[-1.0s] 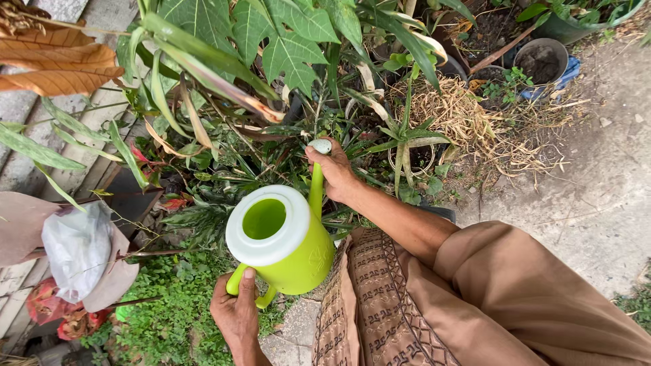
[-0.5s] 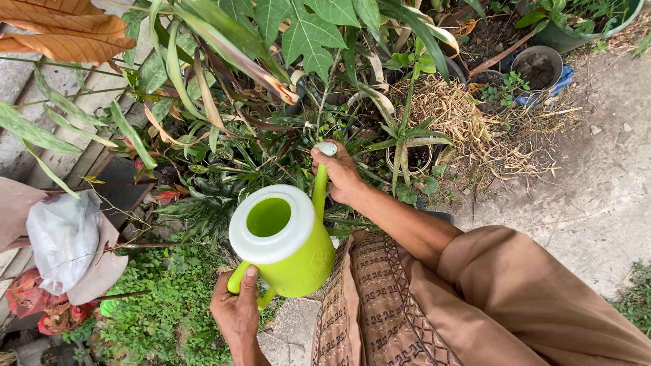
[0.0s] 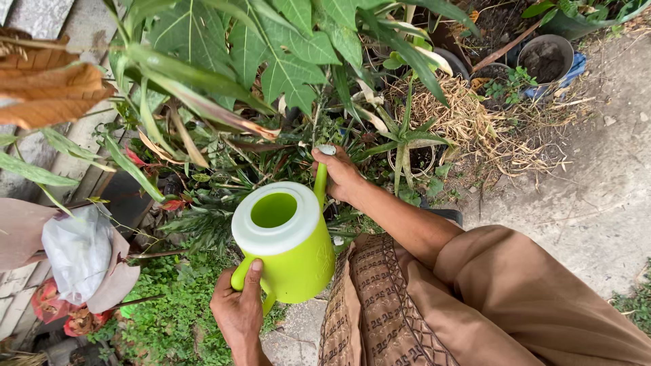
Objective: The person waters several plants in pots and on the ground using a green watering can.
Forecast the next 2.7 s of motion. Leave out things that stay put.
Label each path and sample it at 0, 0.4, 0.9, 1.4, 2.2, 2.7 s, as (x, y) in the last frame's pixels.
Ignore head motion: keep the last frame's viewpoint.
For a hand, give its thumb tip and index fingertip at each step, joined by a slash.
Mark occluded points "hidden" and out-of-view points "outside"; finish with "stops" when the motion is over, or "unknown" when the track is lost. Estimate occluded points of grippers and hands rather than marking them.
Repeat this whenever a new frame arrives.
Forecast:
green watering can with white top: (287, 242) (285, 233) (282, 230) (287, 244) (269, 245) (291, 232)
left hand: (255, 265)/(254, 269) (254, 257)/(252, 261) (249, 266)/(248, 264) (252, 279)/(250, 277) (238, 267)/(236, 271) (258, 263)/(257, 266)
right hand: (313, 150)/(320, 149) (311, 147)/(317, 144) (308, 140)/(317, 128) (312, 152)/(320, 141) (298, 159)/(305, 153) (317, 143)/(324, 131)

